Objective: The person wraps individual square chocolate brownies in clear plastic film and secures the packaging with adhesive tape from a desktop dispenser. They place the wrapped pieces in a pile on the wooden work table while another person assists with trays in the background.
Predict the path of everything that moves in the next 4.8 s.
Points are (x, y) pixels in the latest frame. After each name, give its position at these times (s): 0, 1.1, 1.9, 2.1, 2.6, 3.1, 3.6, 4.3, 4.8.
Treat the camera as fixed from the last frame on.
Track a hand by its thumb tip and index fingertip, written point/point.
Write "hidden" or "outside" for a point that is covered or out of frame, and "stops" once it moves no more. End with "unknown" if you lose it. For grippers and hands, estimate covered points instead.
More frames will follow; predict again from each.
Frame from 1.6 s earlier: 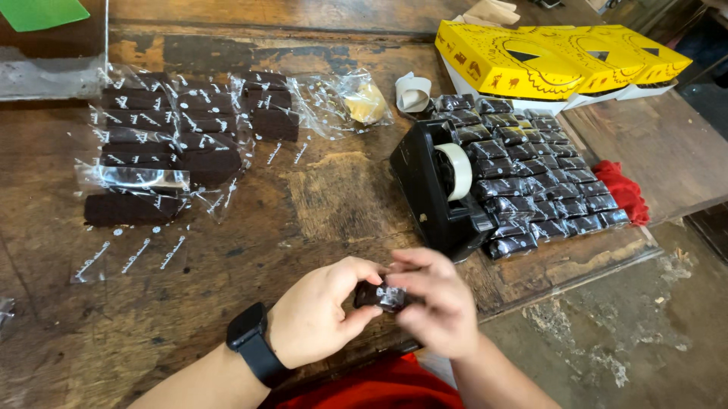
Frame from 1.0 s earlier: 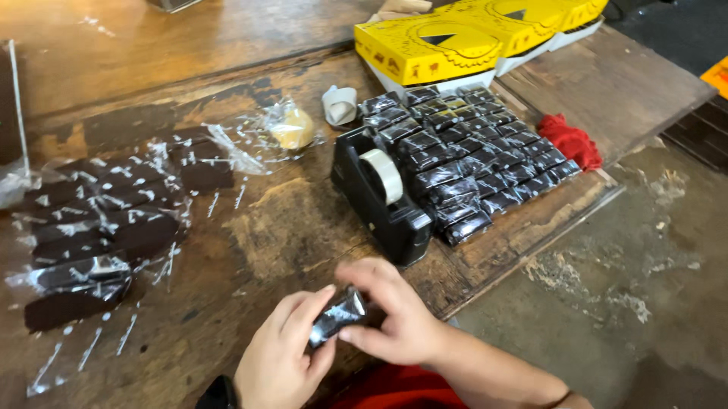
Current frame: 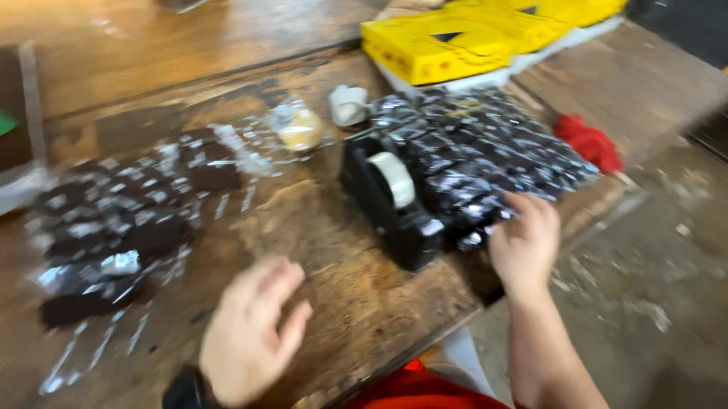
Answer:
chocolate brownie in clear film: (214, 178) (272, 245) (309, 321) (314, 325) (331, 322) (331, 346) (325, 340) stops
left hand: (307, 313)/(295, 275) (240, 280)/(232, 247) (294, 367)/(238, 326) (335, 378)/(280, 336) (375, 395)/(376, 350) (307, 389)/(309, 379) outside/(330, 395) (315, 345)/(306, 340) (311, 334)/(296, 320)
right hand: (505, 223)/(509, 197) (298, 359)/(289, 285) (371, 288)/(358, 261) (355, 318)/(346, 281) (373, 314)/(343, 287) (374, 404)/(342, 336) (336, 361)/(312, 316) (332, 344)/(332, 328) (331, 327)/(334, 322)

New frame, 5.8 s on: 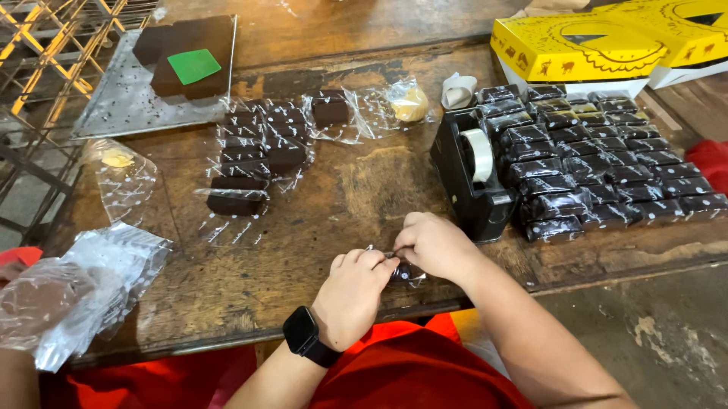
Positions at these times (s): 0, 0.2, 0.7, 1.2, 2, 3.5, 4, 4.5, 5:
chocolate brownie in clear film: (397, 270) (398, 270) (396, 273) (395, 279) (364, 172) (380, 205) (373, 189) (376, 201) (370, 199)
left hand: (375, 284)/(395, 258) (373, 288)/(396, 257) (372, 292)/(397, 265) (376, 294)/(394, 269) (376, 177)/(377, 168) (379, 227)/(375, 193) (370, 210)/(374, 192) (372, 220)/(383, 207) (366, 219)/(370, 190)
right hand: (404, 253)/(399, 247) (400, 251)/(399, 246) (395, 257)/(399, 256) (402, 272)/(404, 269) (373, 199)/(379, 190) (388, 191)/(396, 181) (377, 207)/(376, 188) (390, 191)/(388, 184) (386, 202)/(378, 192)

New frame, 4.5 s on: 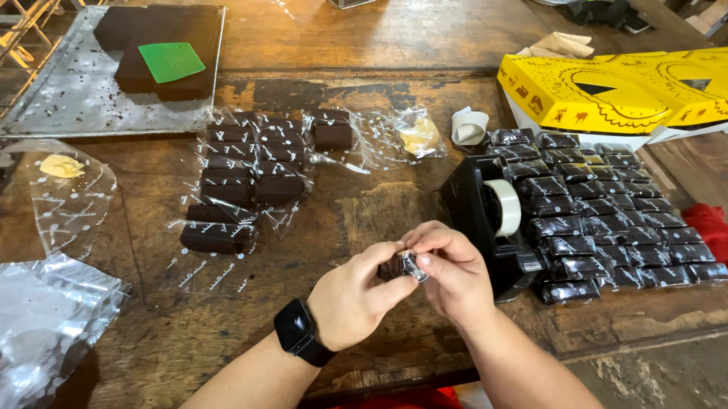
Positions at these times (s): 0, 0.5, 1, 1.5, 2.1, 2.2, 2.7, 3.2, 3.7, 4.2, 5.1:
chocolate brownie in clear film: (402, 267) (397, 267) (395, 274) (395, 275) (406, 299) (406, 299) (414, 308) (428, 326) (413, 291) (419, 293) (417, 308)
left hand: (397, 290)/(416, 280) (392, 290)/(402, 259) (387, 295)/(405, 278) (388, 295)/(402, 275) (414, 322)/(415, 281) (410, 324)/(414, 283) (403, 327)/(421, 303) (410, 348)/(424, 311) (404, 312)/(390, 245) (412, 315)/(399, 274) (413, 339)/(436, 333)
right hand: (422, 259)/(421, 252) (419, 273)/(413, 264) (537, 236)/(523, 243) (559, 266)/(553, 272) (436, 301)/(432, 295) (438, 295)/(435, 287) (436, 308)/(442, 298) (439, 291)/(440, 281) (421, 313)/(427, 277) (426, 323)/(449, 296) (436, 311)/(440, 301)

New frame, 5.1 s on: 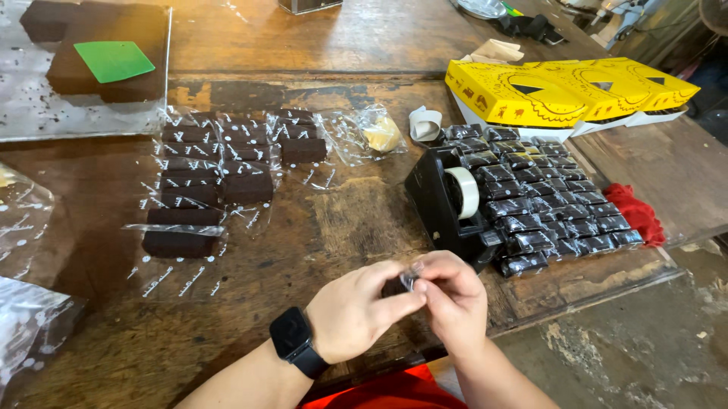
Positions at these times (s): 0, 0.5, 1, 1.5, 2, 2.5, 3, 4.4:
chocolate brownie in clear film: (404, 284) (403, 291) (404, 290) (395, 281) (397, 292) (397, 297) (411, 310) (587, 225)
left hand: (404, 312)/(425, 301) (397, 309)/(406, 278) (395, 311)/(411, 290) (397, 297)/(400, 274) (399, 309)/(400, 277) (399, 313)/(406, 285) (399, 319)/(413, 295) (386, 289)/(380, 241)
right hand: (420, 286)/(424, 276) (427, 303)/(417, 288) (487, 225)/(482, 228) (505, 259)/(498, 265) (425, 302)/(416, 294) (411, 302)/(413, 291) (422, 294)/(431, 277) (582, 217)/(596, 217)

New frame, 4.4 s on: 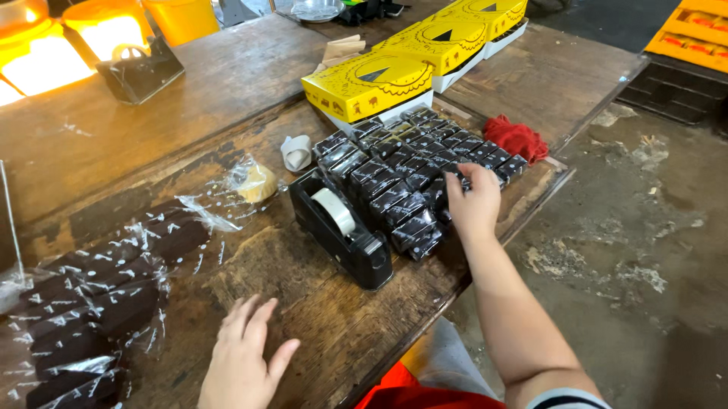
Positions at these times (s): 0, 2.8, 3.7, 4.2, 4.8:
chocolate brownie in clear film: (127, 304) (127, 304) (134, 305) (142, 312) (319, 302)
left hand: (294, 342)/(270, 298) outside (224, 318)/(187, 307) (232, 319)/(193, 307) (373, 384)/(351, 338)
right hand: (449, 176)/(461, 171) (400, 247)/(403, 243) unknown

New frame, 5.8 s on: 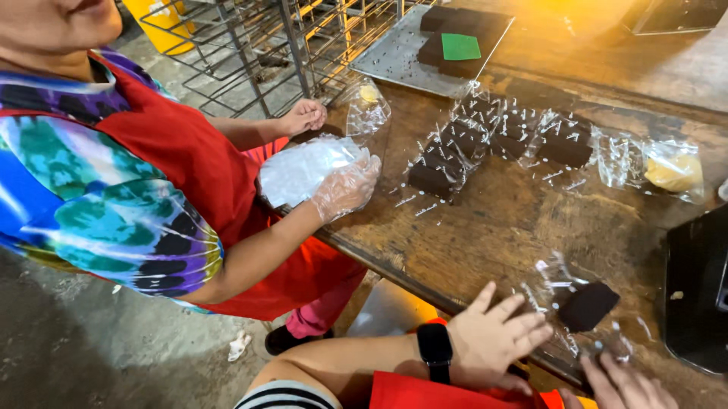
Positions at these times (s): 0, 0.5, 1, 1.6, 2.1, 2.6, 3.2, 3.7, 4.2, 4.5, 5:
chocolate brownie in clear film: (588, 307) (584, 310) (586, 319) (600, 316) (568, 316) (582, 315) (568, 314) (588, 317) (578, 331) stops
left hand: (527, 396)/(548, 329) (526, 375)/(561, 371) (506, 361)/(530, 351) (503, 365)/(536, 350) (503, 360)/(530, 351) (558, 297)/(552, 289) (561, 295)/(554, 292) (570, 326)/(581, 313) (547, 324)/(582, 317) (551, 324)/(580, 319) (559, 330)/(584, 326)
right hand: (565, 393)/(589, 357) (558, 388)/(573, 355) (597, 359)/(624, 338) (592, 335)/(611, 299) (564, 334)/(575, 290) (569, 343)/(584, 304) (573, 315)/(579, 314) (595, 314)/(594, 300) (590, 314)/(593, 307) (584, 308)/(582, 297) (592, 327)/(597, 322)

